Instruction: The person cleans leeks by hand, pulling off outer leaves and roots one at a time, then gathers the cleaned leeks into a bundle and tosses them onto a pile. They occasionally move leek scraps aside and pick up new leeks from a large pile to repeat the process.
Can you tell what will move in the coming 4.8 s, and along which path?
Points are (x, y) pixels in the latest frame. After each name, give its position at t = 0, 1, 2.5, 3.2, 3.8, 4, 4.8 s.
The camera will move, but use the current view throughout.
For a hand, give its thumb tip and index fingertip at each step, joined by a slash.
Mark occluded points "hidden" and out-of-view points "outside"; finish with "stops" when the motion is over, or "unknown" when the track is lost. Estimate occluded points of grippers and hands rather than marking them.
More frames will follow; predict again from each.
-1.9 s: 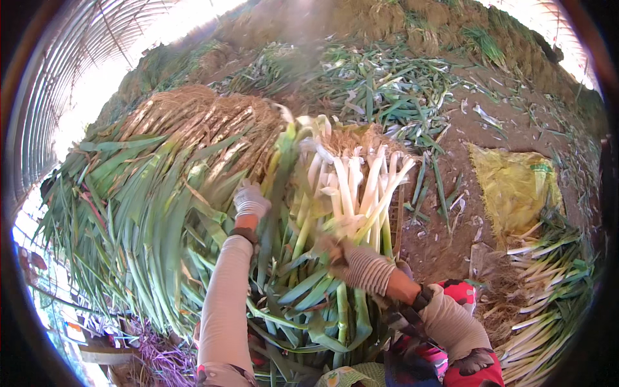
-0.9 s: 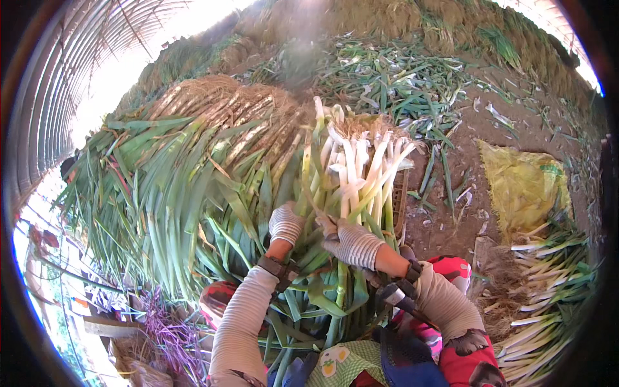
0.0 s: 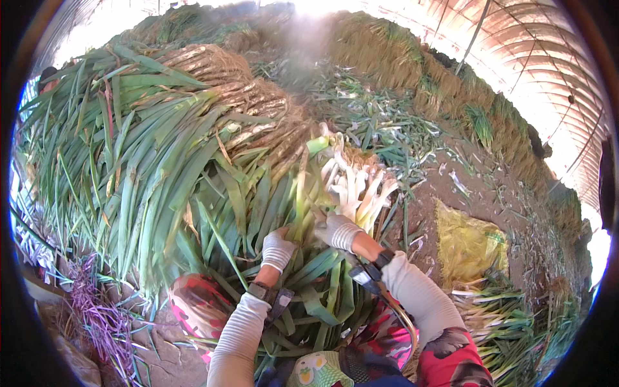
bunch of three leeks: (299, 221) (292, 227) (332, 243) (306, 235) (306, 231) (292, 228) (300, 233)
small knife: (319, 215) (314, 183) hidden hidden hidden hidden hidden
left hand: (299, 241)/(288, 227) (295, 250)/(286, 234) (337, 267)/(325, 240) (294, 240)/(289, 234) (323, 240)/(308, 222) (318, 239)/(302, 209) (289, 306)/(304, 247)
right hand: (315, 229)/(326, 225) (312, 195)/(318, 192) (354, 272)/(362, 265) (312, 255)/(331, 247) (295, 278)/(319, 259) (270, 293)/(300, 257) (384, 213)/(365, 187)

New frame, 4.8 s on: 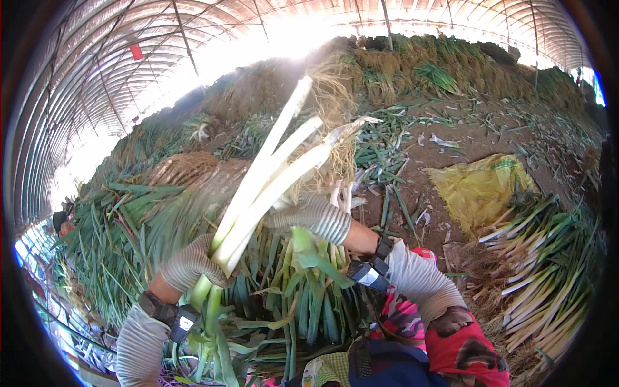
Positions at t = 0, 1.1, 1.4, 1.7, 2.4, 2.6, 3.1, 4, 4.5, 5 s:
bunch of three leeks: (227, 247) (219, 246) (239, 250) (239, 248) (455, 141) (547, 197) (530, 241) hidden hidden hidden
bunch of thick leeks: hidden hidden hidden hidden hidden hidden hidden (327, 243) (268, 247) (267, 254)
left hand: (224, 285)/(235, 254) (212, 289)/(225, 266) (222, 286)/(231, 262) (236, 281)/(238, 259) (307, 208)/(311, 191) (263, 216)/(264, 202) (274, 267)/(279, 268) (329, 254)/(316, 244) (267, 254)/(276, 240) (274, 250)/(277, 243)
right hand: (275, 216)/(272, 206) (350, 145)/(357, 119) (342, 179)/(345, 171) (347, 197)/(349, 187) (477, 163)/(483, 153) (541, 220)/(547, 217) (446, 296)/(450, 286) (335, 254)/(348, 246) (331, 256)/(344, 242) (336, 212)/(339, 201)

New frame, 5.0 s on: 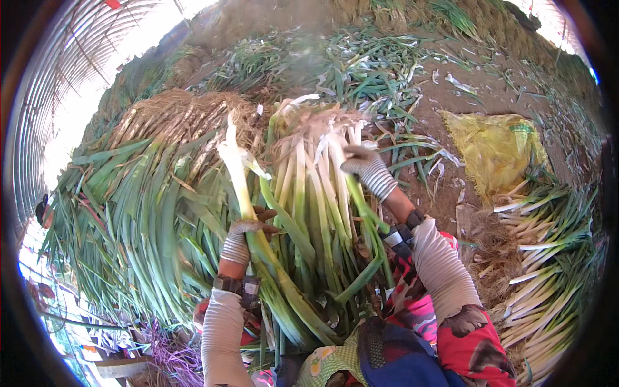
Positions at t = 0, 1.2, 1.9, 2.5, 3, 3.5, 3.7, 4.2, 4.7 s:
bunch of thick leeks: (251, 224) (231, 246) (252, 263) (231, 272) (261, 268) (263, 283) (254, 287) (193, 279) (235, 231)
peeled leek leaves and skins: hidden hidden (308, 183) (359, 147) (406, 85) (355, 133) (359, 147) (381, 207) (383, 160)
left hand: (260, 221)/(264, 207) (254, 283)/(257, 243) (272, 295)/(269, 268) (251, 315)/(252, 284) (270, 327)/(275, 303) (274, 334)/(280, 305) (271, 325)/(273, 302) (206, 291)/(207, 270) (243, 230)/(249, 221)
right hand: (342, 167)/(346, 149) (296, 133)/(290, 120) (310, 198)/(316, 180) (337, 159)/(333, 121) (378, 56)/(380, 55) (330, 121)/(325, 118) (344, 121)/(341, 112) (390, 189)/(388, 182) (301, 200)/(314, 186)

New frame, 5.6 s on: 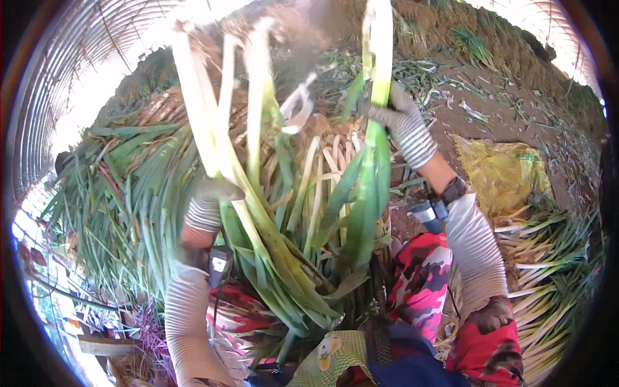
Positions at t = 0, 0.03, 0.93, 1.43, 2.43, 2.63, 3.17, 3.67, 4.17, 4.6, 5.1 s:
bunch of thick leeks: (230, 189) (222, 185) (281, 202) (279, 219) (194, 255) (158, 288) (143, 345) outside outside (260, 212) (384, 198)
single thick leek: (378, 111) (378, 105) (301, 211) hidden hidden hidden hidden hidden hidden hidden hidden
wad of leek peelings: hidden hidden hidden hidden (479, 96) (337, 226) (408, 197) (436, 150) hidden hidden hidden
left hand: (235, 187)/(250, 171) (227, 187)/(242, 169) (292, 211)/(279, 183) (301, 240)/(297, 210) (202, 288)/(214, 197) (157, 338)/(159, 229) (110, 377)/(122, 351) unknown
right hand: (365, 107)/(371, 85) (368, 101)/(371, 81) (298, 239)/(311, 206) (333, 163)/(366, 97) (460, 88)/(463, 86) (356, 246)/(318, 204) (419, 185)/(413, 179) (314, 242)/(275, 214) (424, 145)/(425, 132) (284, 185)/(245, 167) (411, 202)/(407, 185)

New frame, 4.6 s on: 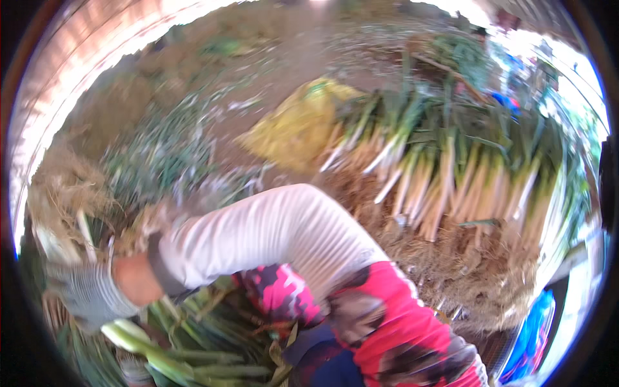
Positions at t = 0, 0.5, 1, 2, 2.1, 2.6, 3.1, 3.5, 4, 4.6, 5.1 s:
bunch of thick leeks: (111, 329) (150, 263) (422, 113) hidden hidden hidden hidden hidden hidden hidden hidden
bunch of four slender leeks: hidden hidden hidden (187, 269) (187, 269) (187, 290) (146, 327) (197, 273) (177, 315) (166, 309) (135, 326)
thin leek with loose skin: hidden hidden hidden hidden hidden (191, 252) (193, 242) (194, 252) (181, 274) (159, 294) hidden
left hand: (126, 321)/(127, 308) (158, 275)/(154, 252) (86, 294)/(79, 275) (202, 275)/(185, 278) (200, 275)/(179, 279) (184, 291)/(181, 286) (147, 322)/(142, 313) (196, 271)/(183, 272) (169, 311)/(170, 300) (167, 305)/(170, 298) (140, 323)/(140, 319)
right hand: (97, 307)/(80, 312) (161, 255)/(147, 249) (415, 132)/(426, 121) (202, 277)/(204, 261) (201, 276)/(204, 257) (196, 297)/(202, 282) (185, 252)/(188, 238) (187, 264)/(195, 254) (177, 279)/(177, 258) (158, 294)/(158, 281) (180, 172)/(181, 176)

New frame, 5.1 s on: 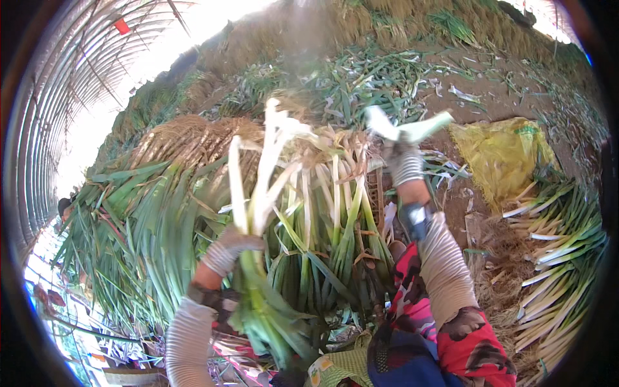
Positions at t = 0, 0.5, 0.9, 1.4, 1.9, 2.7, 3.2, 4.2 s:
bunch of four slender leeks: (249, 237) (209, 290) (211, 323) (216, 334) (214, 331) (263, 332) (223, 283) (555, 293)
left hand: (261, 241)/(261, 234) (221, 316)/(221, 294) (225, 372)/(221, 338) (227, 379)/(231, 345) (224, 371)/(229, 339) (260, 385)/(268, 351) (226, 309)/(234, 292) (246, 257)/(253, 253)
right hand: (404, 128)/(400, 131) (293, 184)/(302, 121) (318, 158)/(300, 116) (426, 105)/(436, 98) (355, 155)/(346, 159) (357, 152)/(352, 154) (355, 217)/(339, 200) (508, 309)/(515, 305)

